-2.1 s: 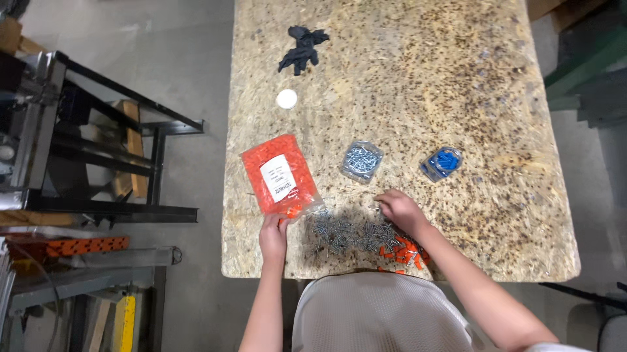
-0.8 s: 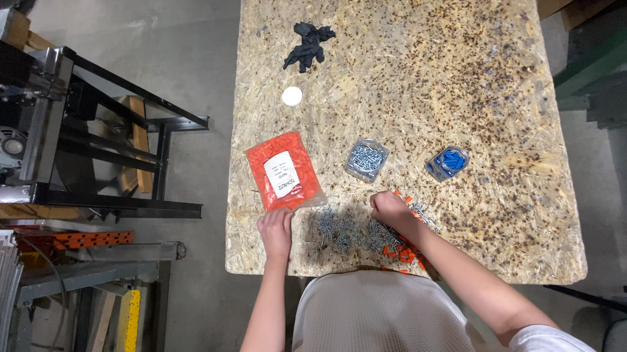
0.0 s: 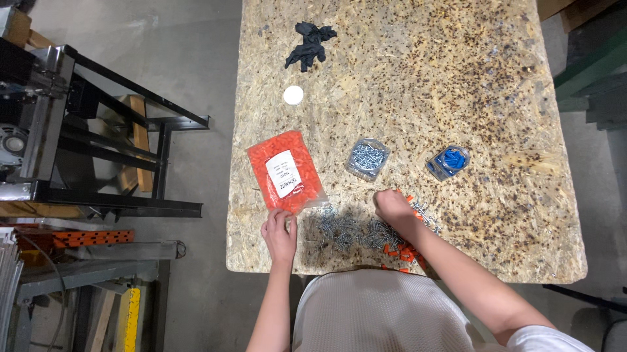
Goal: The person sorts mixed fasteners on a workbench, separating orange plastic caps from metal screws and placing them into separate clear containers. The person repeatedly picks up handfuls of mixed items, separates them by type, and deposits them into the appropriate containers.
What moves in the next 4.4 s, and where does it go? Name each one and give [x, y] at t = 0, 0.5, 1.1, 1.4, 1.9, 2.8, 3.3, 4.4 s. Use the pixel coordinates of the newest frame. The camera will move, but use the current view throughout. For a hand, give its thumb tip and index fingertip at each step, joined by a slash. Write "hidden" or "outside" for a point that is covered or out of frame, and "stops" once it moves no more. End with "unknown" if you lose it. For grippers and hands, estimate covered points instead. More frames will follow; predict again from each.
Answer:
left hand: [295, 219]/[291, 217] [309, 234]/[306, 231] [312, 237]/[312, 234] [316, 240]/[315, 235] [317, 243]/[316, 239] [335, 237]/[338, 232] [342, 229]/[344, 227] [297, 243]/[294, 236]
right hand: [381, 211]/[382, 213] [376, 164]/[374, 160] [405, 212]/[403, 208] [402, 214]/[399, 210] [401, 219]/[394, 216] [386, 250]/[384, 247] [345, 236]/[338, 231] [288, 217]/[289, 215]

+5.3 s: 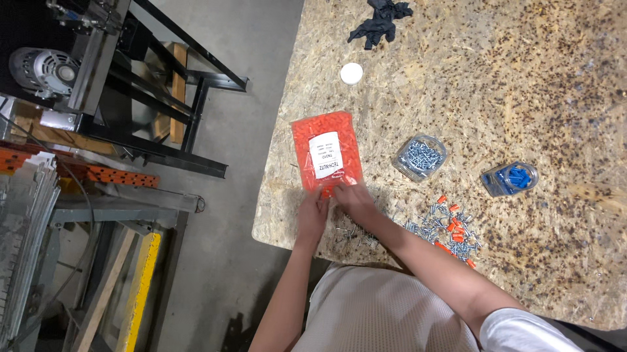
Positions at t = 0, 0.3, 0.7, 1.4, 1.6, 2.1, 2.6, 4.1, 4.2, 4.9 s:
left hand: [329, 200]/[326, 186] [337, 192]/[334, 186] [329, 208]/[321, 196] [313, 204]/[314, 203] [324, 207]/[315, 201] [333, 187]/[333, 169] [352, 213]/[357, 197] [353, 236]/[356, 228] [353, 232]/[356, 229] [353, 228]/[362, 229]
right hand: [337, 196]/[336, 193] [337, 192]/[334, 186] [349, 185]/[347, 192] [343, 198]/[345, 198] [354, 205]/[350, 186] [478, 244]/[476, 238] [433, 238]/[434, 231] [435, 160]/[429, 155] [434, 159]/[426, 155] [445, 254]/[443, 247]

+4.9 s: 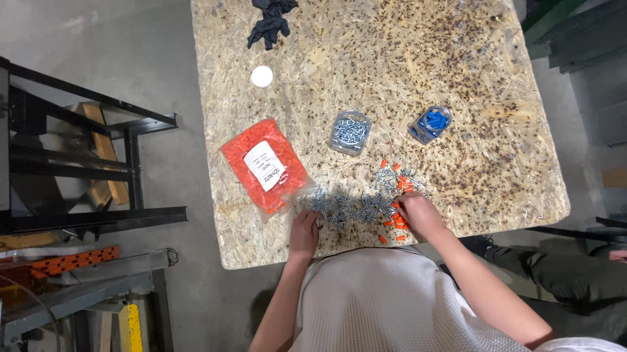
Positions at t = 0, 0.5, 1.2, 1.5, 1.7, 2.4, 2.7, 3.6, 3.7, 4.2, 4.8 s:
orange plastic cap: [396, 205] [362, 201] [314, 207] [297, 209] [287, 210] hidden hidden hidden hidden hidden hidden
left hand: [313, 222]/[322, 219] [332, 213]/[333, 203] [317, 210]/[321, 212] [283, 205]/[284, 203] [289, 209]/[290, 208] [283, 206]/[286, 204] [302, 216]/[305, 210] [326, 229]/[326, 223] [325, 229]/[326, 224] [330, 229]/[333, 225] [335, 235]/[340, 230]
right hand: [400, 213]/[398, 207] [365, 209]/[362, 205] [347, 220]/[345, 211] [370, 209]/[370, 200] [384, 209]/[381, 201] [408, 205]/[405, 198] [393, 204]/[389, 200] [358, 138]/[356, 132] [366, 140]/[363, 135] [393, 227]/[391, 221] [388, 227]/[388, 222]

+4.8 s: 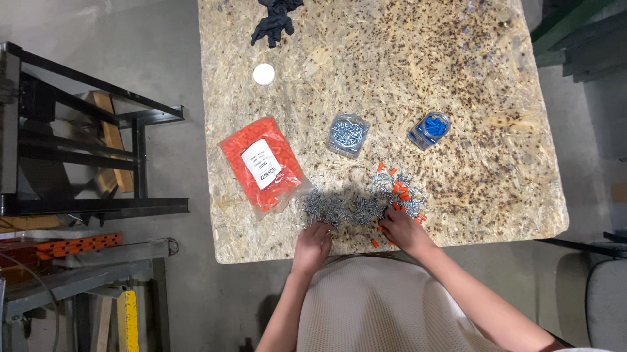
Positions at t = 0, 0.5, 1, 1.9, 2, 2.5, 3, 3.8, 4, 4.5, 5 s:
left hand: [328, 236]/[333, 231] [342, 222]/[341, 218] [286, 211]/[284, 211] [293, 216]/[296, 213] [303, 225]/[305, 220] [308, 235]/[310, 226] [318, 237]/[320, 229] [319, 237]/[321, 228] [316, 236]/[318, 226] [326, 233]/[329, 224] [333, 232]/[337, 223]
right hand: [383, 231]/[383, 226] [348, 224]/[344, 214] [383, 208]/[374, 197] [388, 207]/[386, 199] [387, 206]/[388, 202] [391, 206]/[387, 205] [395, 206]/[389, 206] [368, 147]/[362, 145] [357, 141]/[352, 136] [401, 193]/[398, 187] [400, 212]/[396, 206]

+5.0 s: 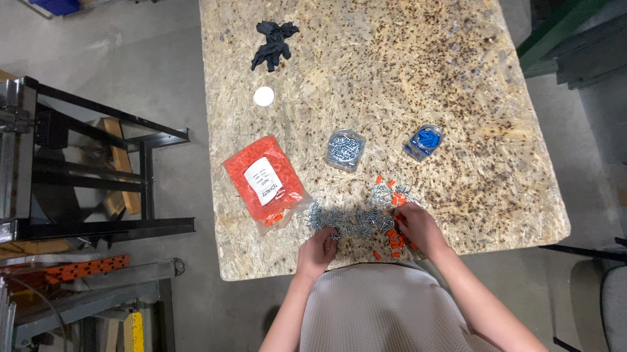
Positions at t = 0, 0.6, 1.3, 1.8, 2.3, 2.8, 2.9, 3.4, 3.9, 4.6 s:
left hand: [334, 245]/[337, 236] [314, 221]/[312, 224] [304, 220]/[297, 223] [326, 237]/[323, 229] [316, 246]/[317, 239] [318, 244]/[320, 237] [320, 243]/[323, 236] [332, 240]/[335, 232] [349, 241]/[347, 240] [279, 219]/[278, 221]
right hand: [399, 223]/[395, 218] [345, 236]/[337, 221] [394, 204]/[390, 198] [381, 201]/[383, 211] [346, 149]/[346, 146] [358, 203]/[369, 218] [372, 242]/[380, 257] [378, 251]/[372, 253] [346, 235]/[347, 232] [373, 216]/[368, 214]

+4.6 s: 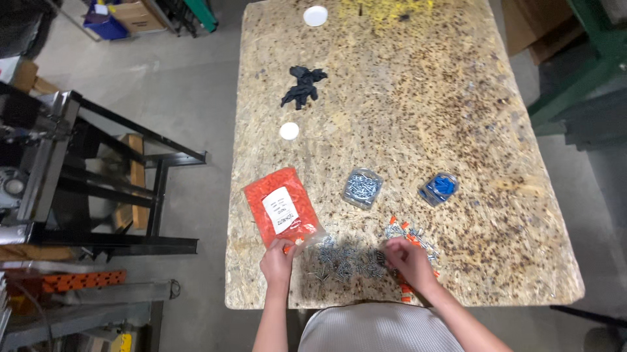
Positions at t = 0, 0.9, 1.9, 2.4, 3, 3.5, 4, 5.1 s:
left hand: [294, 246]/[293, 248] [344, 269]/[349, 266] [339, 278]/[342, 277] [336, 274]/[336, 273] [336, 280]/[338, 277] [345, 280]/[346, 275] [342, 277]/[345, 273] [299, 241]/[298, 240]
right hand: [388, 253]/[383, 250] [400, 233]/[397, 236] [384, 190]/[383, 192] [385, 276]/[383, 270] [405, 284]/[404, 285] [403, 295]/[401, 292] [398, 300]/[395, 298] [394, 261]/[392, 251]

